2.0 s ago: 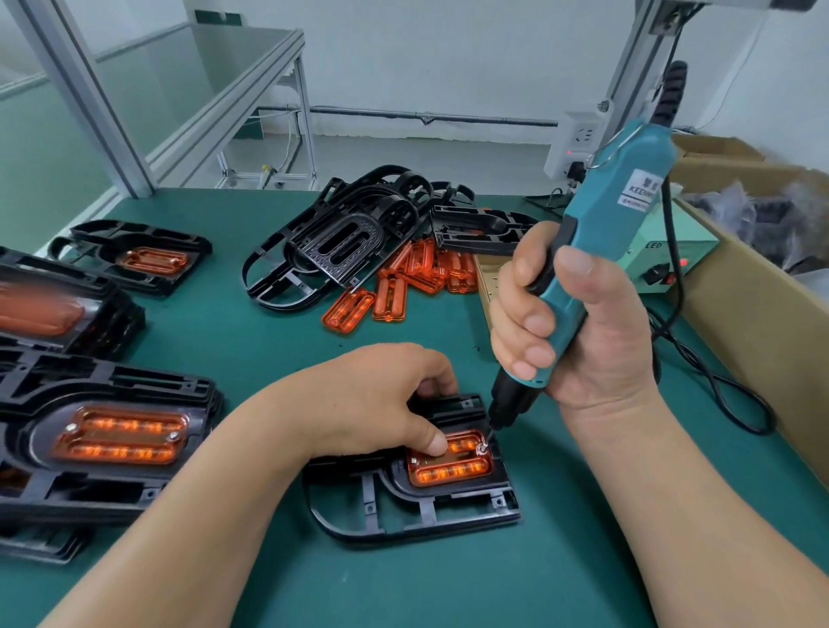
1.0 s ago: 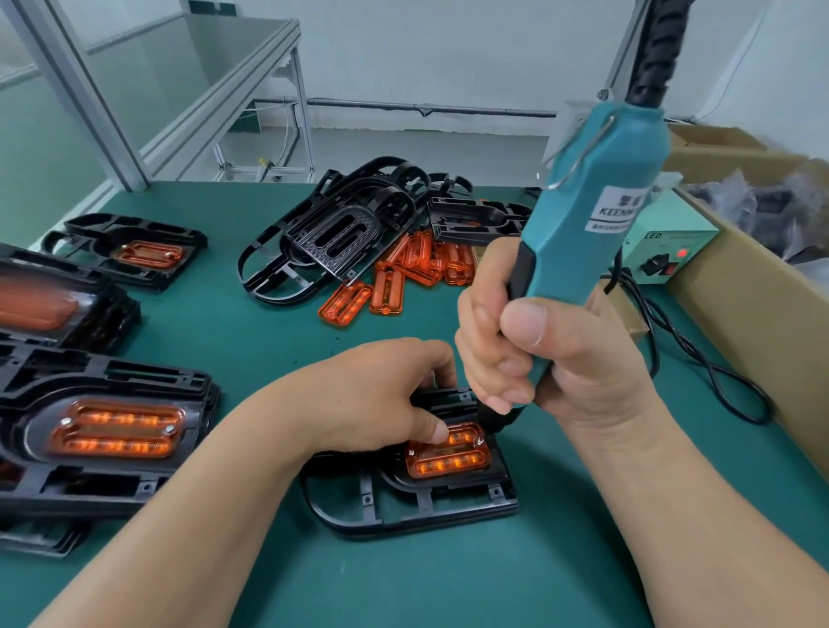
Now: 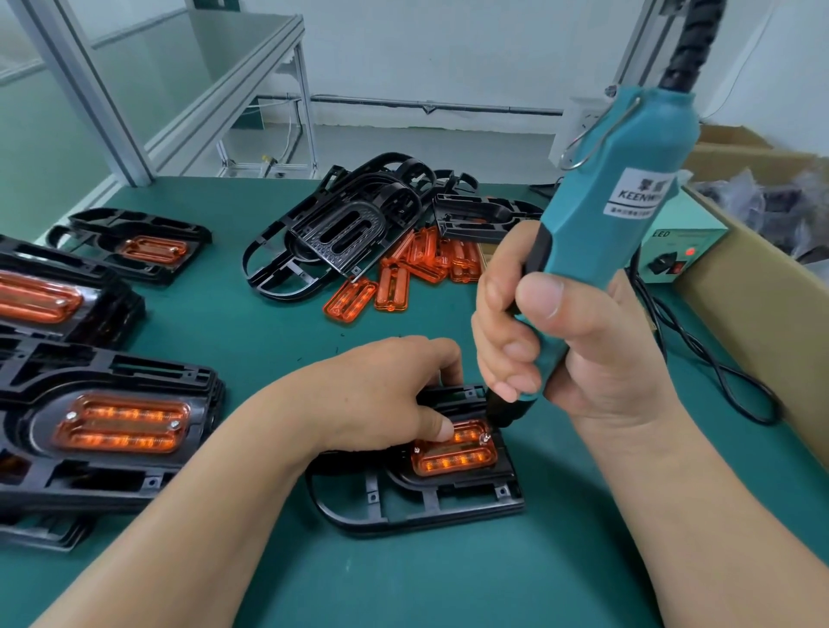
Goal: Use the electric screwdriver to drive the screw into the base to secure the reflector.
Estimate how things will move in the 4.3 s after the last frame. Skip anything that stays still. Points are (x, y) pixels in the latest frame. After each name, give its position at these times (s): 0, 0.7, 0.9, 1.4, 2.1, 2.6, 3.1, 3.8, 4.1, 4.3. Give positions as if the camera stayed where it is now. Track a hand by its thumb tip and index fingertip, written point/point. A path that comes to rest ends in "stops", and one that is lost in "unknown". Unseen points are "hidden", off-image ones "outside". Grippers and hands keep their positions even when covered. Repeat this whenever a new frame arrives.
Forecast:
teal electric screwdriver: (596, 240) (597, 240) (579, 251) (590, 258) (632, 239) (564, 274) (583, 266) (609, 264) (588, 264) (587, 264)
black base with fitted orange reflector: (416, 462) (416, 462) (416, 462) (416, 462) (416, 462) (420, 462) (417, 457) (258, 269) (164, 193) (146, 198)
left hand: (450, 429)/(462, 386) (451, 428)/(463, 385) (451, 428)/(462, 382) (453, 429)/(465, 386) (458, 429)/(472, 391) (490, 477)/(466, 374) (446, 515)/(453, 351) (315, 358)/(335, 199) (168, 253)/(210, 143) (132, 250)/(186, 160)
right hand: (504, 283)/(502, 308) (502, 286)/(500, 310) (483, 300)/(488, 321) (508, 304)/(467, 310) (564, 261)/(485, 279) (618, 197)/(540, 231) (630, 196)/(556, 227) (673, 194)/(596, 221) (639, 193)/(571, 226) (634, 192)/(567, 225)

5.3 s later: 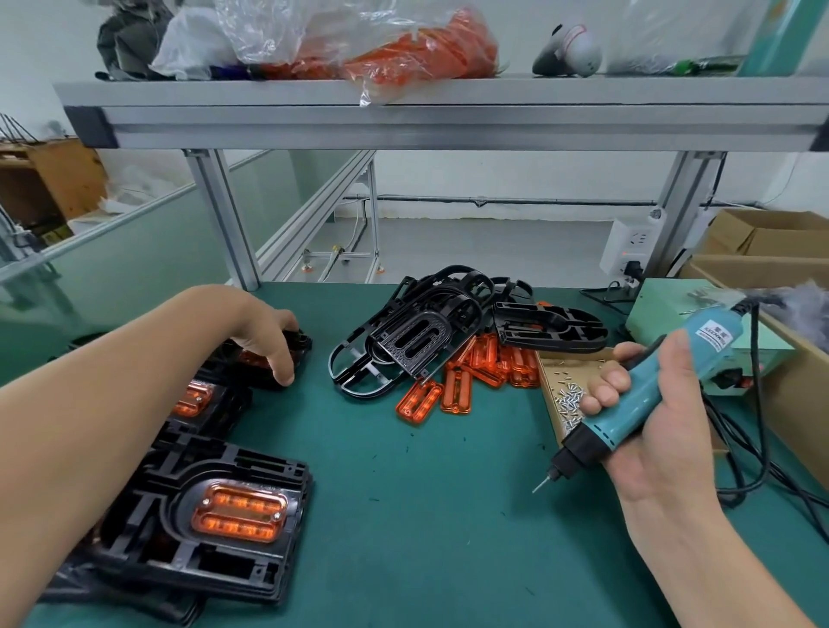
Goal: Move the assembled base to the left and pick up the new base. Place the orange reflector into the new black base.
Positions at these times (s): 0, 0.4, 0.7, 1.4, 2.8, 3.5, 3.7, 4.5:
teal electric screwdriver: (645, 391) (646, 392) (645, 392) (650, 388) (669, 386) stops
black plastic base: (424, 330) (424, 330) (424, 330) (424, 332) (523, 590) (514, 557) stops
left hand: (286, 379)/(290, 320) (308, 356)/(295, 300) (420, 334)/(389, 316) (422, 335)/(415, 303) (519, 542)/(515, 536) (426, 463)/(459, 445) (449, 466)/(465, 444) (421, 415)/(438, 395)
right hand: (677, 327)/(622, 352) (676, 328)/(622, 352) (675, 327)/(620, 352) (678, 328)/(625, 352) (695, 326)/(642, 345) (699, 330)/(648, 348) (699, 329)/(648, 348) (696, 329)/(641, 348)

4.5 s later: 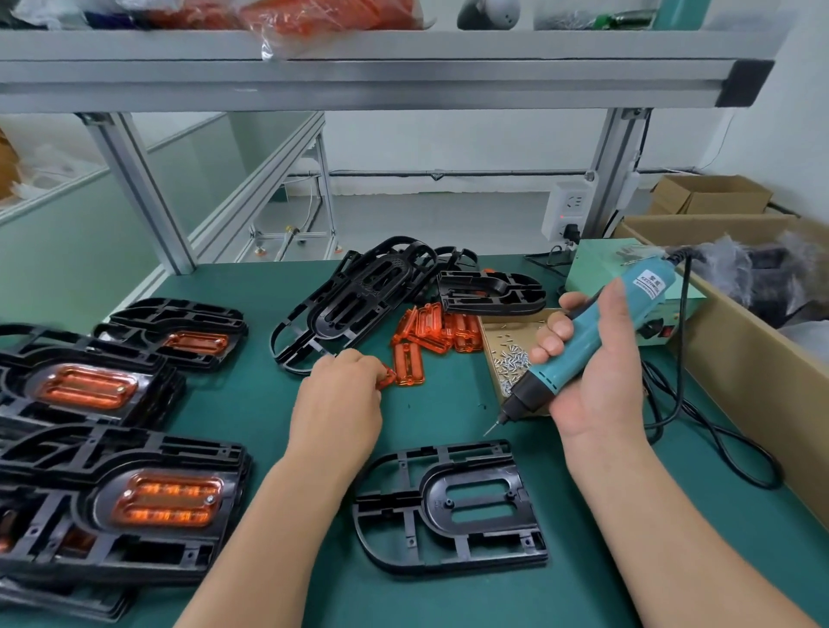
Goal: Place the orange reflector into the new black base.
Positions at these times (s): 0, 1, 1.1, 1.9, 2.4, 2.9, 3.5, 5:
teal electric screwdriver: (587, 337) (589, 326) (589, 319) (597, 330) (602, 330) (553, 348) (498, 420) (603, 334)
black plastic base: (449, 508) (449, 508) (449, 508) (449, 508) (460, 516) (451, 521) (421, 505) (431, 517)
orange reflector: (373, 375) (462, 449) (466, 453) (482, 493) (484, 494) (476, 506) (454, 498) (459, 508)
left hand: (365, 387)/(382, 367) (472, 466)/(482, 419) (474, 472)/(485, 430) (499, 521)/(507, 464) (481, 477)/(490, 455) (484, 489)/(474, 439) (434, 471)/(412, 449) (518, 354)/(519, 360)
right hand: (610, 282)/(565, 304) (611, 271)/(570, 295) (609, 266)/(566, 291) (616, 280)/(573, 302) (621, 278)/(576, 300) (520, 315)/(512, 328) (461, 461)/(468, 421) (573, 298)/(574, 306)

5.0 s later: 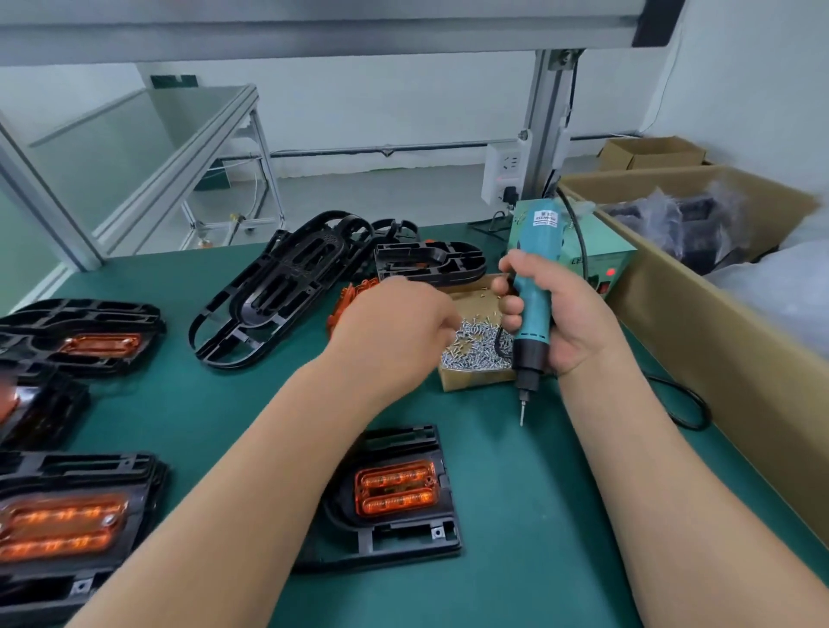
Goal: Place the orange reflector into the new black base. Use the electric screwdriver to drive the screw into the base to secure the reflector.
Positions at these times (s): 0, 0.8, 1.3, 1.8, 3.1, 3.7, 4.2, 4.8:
teal electric screwdriver: (535, 293) (535, 288) (536, 285) (511, 293) (541, 275) stops
left hand: (450, 321)/(454, 328) (472, 347)/(477, 348) (448, 299)/(455, 306) (386, 361)/(384, 365) (396, 398)/(405, 391) (392, 395)/(403, 395) (393, 396)/(404, 397) (390, 390)/(403, 398)
right hand: (503, 258)/(505, 266) (503, 255)/(507, 255) (502, 257)/(507, 255) (500, 244)/(486, 252) (553, 221)/(524, 242) (552, 222)/(524, 243) stops

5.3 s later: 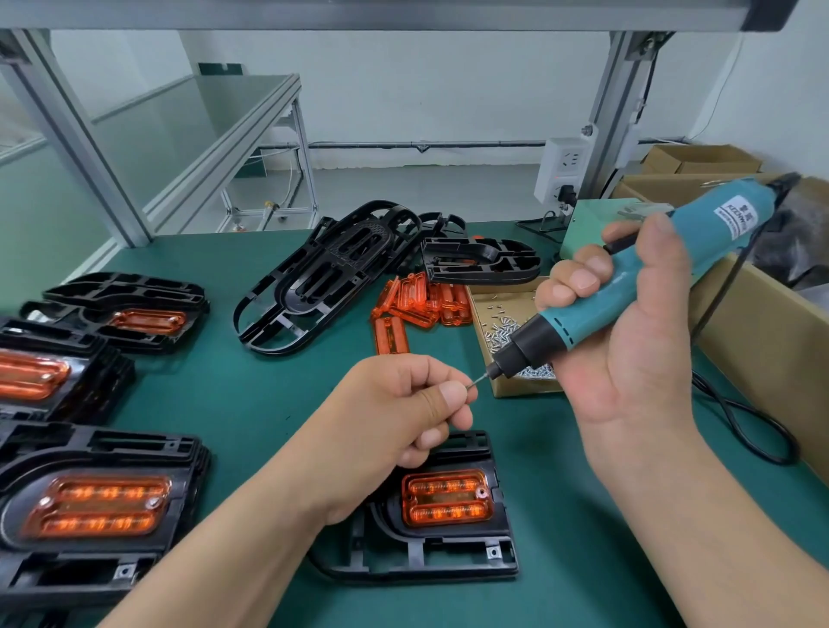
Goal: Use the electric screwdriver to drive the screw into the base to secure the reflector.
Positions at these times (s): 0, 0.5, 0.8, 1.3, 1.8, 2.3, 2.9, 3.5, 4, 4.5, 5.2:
teal electric screwdriver: (630, 280) (623, 281) (619, 284) (595, 297) (597, 298) (569, 298) (562, 299) (553, 298) (553, 300) (556, 294) (531, 321)
small silver screw: (469, 387) (480, 408) (475, 402) (469, 386) (462, 395) (489, 471) (488, 483) (483, 496) stops
left hand: (451, 391)/(466, 406) (464, 415)/(482, 435) (461, 403)/(473, 426) (450, 387)/(456, 414) (441, 368)/(471, 388) (458, 450)/(434, 407) (459, 474)/(433, 421) (459, 471)/(430, 420) (459, 471)/(433, 423) (458, 467)/(432, 421) (456, 471)/(429, 427)
right hand: (637, 220)/(607, 241) (631, 223)/(598, 239) (616, 230)/(595, 246) (601, 238)/(577, 263) (615, 234)/(581, 259) (533, 267)/(528, 280) (514, 283)/(512, 288) (488, 322)/(491, 326) (470, 351)/(485, 362) (480, 333)/(492, 345) (447, 394)/(469, 395)

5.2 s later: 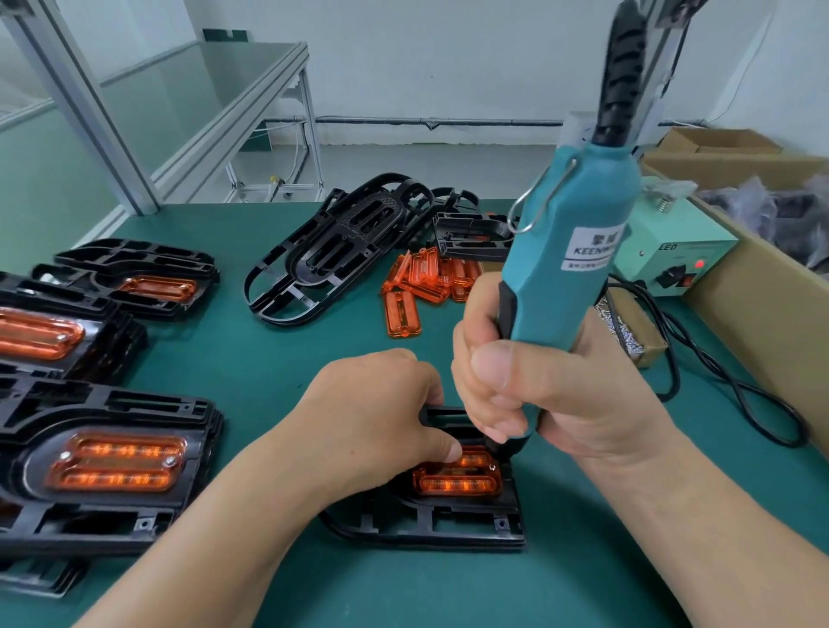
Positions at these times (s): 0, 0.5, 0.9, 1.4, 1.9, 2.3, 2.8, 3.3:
teal electric screwdriver: (557, 287) (592, 282) (618, 265) (604, 275) (604, 277) (635, 270) (645, 266) (640, 262)
left hand: (466, 442)/(440, 399) (466, 442)/(434, 404) (388, 340)/(420, 331) (424, 318)/(432, 322) (404, 321)/(424, 336) (444, 343)/(452, 357) (469, 366)/(478, 358) (470, 375)/(476, 367)
right hand: (468, 360)/(490, 362) (501, 327)/(467, 312) (637, 208)/(582, 234) (599, 220)/(576, 246) (598, 222)/(574, 247) (651, 206)/(614, 235) (677, 198)/(630, 227) (663, 196)/(609, 227)

